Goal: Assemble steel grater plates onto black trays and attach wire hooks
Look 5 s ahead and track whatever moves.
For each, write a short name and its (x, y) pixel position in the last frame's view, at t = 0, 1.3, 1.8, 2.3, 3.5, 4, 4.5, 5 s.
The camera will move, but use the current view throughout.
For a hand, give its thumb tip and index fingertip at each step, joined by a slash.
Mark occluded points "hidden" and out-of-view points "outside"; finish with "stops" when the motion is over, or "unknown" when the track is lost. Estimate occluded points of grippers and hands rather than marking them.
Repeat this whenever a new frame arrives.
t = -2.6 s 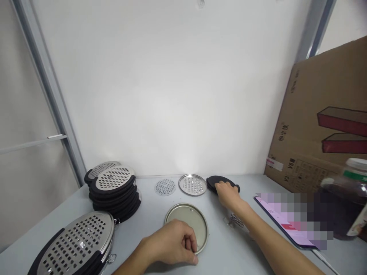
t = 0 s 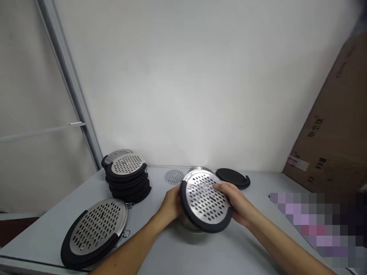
black round tray: (205, 210) (169, 192) (182, 203) (184, 220) (184, 236) (183, 239) (181, 239) (184, 241)
perforated steel lid: (206, 197) (245, 257) (241, 256) stops
wire hook with ring: hidden (180, 168) (203, 187) (199, 192) (193, 202) stops
left hand: (186, 184)/(190, 189) (176, 182)/(180, 182) (190, 191)/(192, 194) unknown
right hand: (211, 186)/(212, 192) (231, 240)/(223, 230) (209, 200)/(208, 190) (204, 191)/(213, 208) (202, 207)/(192, 202) (205, 209)/(193, 202) (200, 208)/(191, 208) (199, 210)/(193, 216)

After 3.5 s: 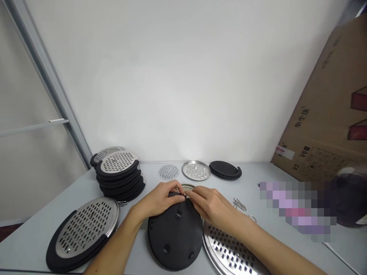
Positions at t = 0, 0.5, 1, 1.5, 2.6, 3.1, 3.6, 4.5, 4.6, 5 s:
black round tray: (175, 231) (174, 235) (171, 235) (175, 238) (173, 174) (195, 177) (225, 166) stops
wire hook with ring: (186, 196) (185, 197) (184, 198) (184, 197) hidden hidden hidden (188, 187) (188, 187) (191, 188)
left hand: (185, 198)/(185, 196) (183, 199)/(183, 196) (182, 200)/(183, 199) (184, 200)/(183, 198) (169, 172)/(167, 173) (199, 202)/(203, 194) (190, 207)/(192, 204) (190, 185)/(190, 188) (191, 186)/(191, 190) (190, 185)/(191, 192)
right hand: (195, 200)/(185, 196) (198, 202)/(186, 196) (193, 202)/(184, 202) (192, 203)/(186, 209) (211, 172)/(206, 169) (207, 175)/(207, 178) (228, 163)/(231, 168) (195, 195)/(185, 177) (195, 195)/(184, 178) (196, 184)/(191, 178)

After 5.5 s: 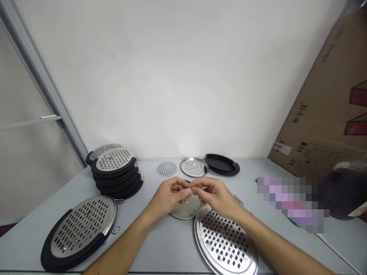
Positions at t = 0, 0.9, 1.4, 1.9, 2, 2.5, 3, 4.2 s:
perforated steel lid: (226, 240) (226, 240) (226, 240) (226, 240) (226, 240) (226, 240) (226, 240) (237, 239)
wire hook with ring: (190, 188) (192, 188) (189, 188) (187, 186) (188, 185) (189, 185) (192, 183) (236, 198)
left hand: (191, 190)/(191, 190) (192, 187)/(194, 184) (191, 186)/(190, 183) (186, 185)/(188, 185) (187, 186)/(188, 185) (189, 184)/(189, 186) (195, 186)/(195, 189) outside/(218, 206)
right hand: (193, 187)/(189, 190) (192, 184)/(192, 183) (193, 187)/(190, 188) (195, 189)/(185, 183) (196, 190)/(186, 184) (198, 189)/(188, 182) (197, 190)/(187, 179) (233, 193)/(234, 194)

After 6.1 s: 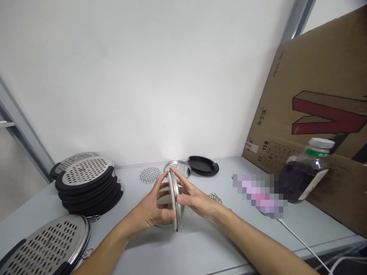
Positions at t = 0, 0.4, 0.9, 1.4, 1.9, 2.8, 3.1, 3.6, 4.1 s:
perforated steel lid: (175, 200) (176, 201) (175, 199) (170, 193) (199, 164) (158, 164) (173, 169) stops
round metal base pan: (171, 201) (172, 201) (171, 200) (166, 196) (165, 202) (166, 205) (166, 203) (164, 201) (162, 203)
left hand: (177, 213)/(169, 171) (176, 215)/(168, 172) (176, 214)/(164, 171) (153, 174)/(161, 174) (157, 181)/(156, 179) (148, 197)/(151, 198) (146, 195)/(150, 194) (146, 183)/(152, 182) (147, 185)/(152, 183)
right hand: (178, 200)/(172, 168) (174, 207)/(172, 169) (176, 209)/(172, 168) (166, 194)/(171, 166) (215, 151)/(198, 154) (170, 157)/(169, 159) (181, 165)/(181, 167) (169, 189)/(169, 186) (166, 203)/(164, 204)

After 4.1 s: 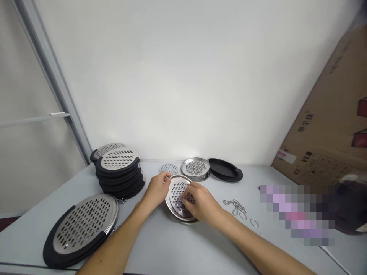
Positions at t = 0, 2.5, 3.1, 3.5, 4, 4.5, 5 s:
round metal base pan: (182, 199) (164, 190) stops
small perforated steel disc: (182, 197) (171, 168) stops
black round tray: hidden (78, 230) (74, 228) (163, 227) (220, 211) (207, 226) (210, 233)
perforated steel lid: hidden (85, 217) (81, 213) (170, 216) (216, 205) (228, 184) (202, 187)
left hand: (169, 179)/(173, 178) (84, 252)/(94, 235) (82, 249)/(79, 244) (159, 248)/(167, 252) (205, 200)/(197, 175) (189, 190)/(191, 192) (182, 181)/(187, 183)

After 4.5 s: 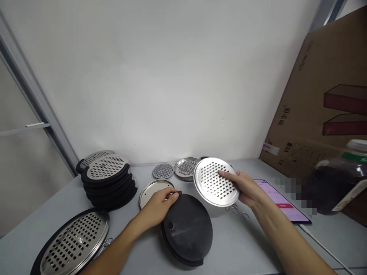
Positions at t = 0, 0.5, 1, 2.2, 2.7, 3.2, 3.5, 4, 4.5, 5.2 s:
perforated steel lid: (216, 182) (191, 188) (186, 195) (193, 204) (193, 206) (205, 192) (215, 167) (186, 168) stops
gold-rimmed pan with perforated insert: hidden hidden hidden (187, 207) (188, 208) (178, 204) (173, 194) (158, 176) stops
left hand: (179, 192)/(182, 193) (172, 184)/(178, 185) (178, 192)/(183, 184) (195, 234)/(182, 175) (196, 240)/(182, 179) (173, 189)/(173, 174) (168, 183)/(166, 174) (152, 171)/(147, 164) stops
right hand: (217, 174)/(215, 173) (195, 168)/(192, 174) (189, 180)/(195, 161) (198, 212)/(187, 170) (198, 217)/(186, 175) (213, 188)/(197, 166) (232, 155)/(211, 156) (196, 165)/(197, 162) (182, 179)/(179, 178) (196, 177)/(194, 182)

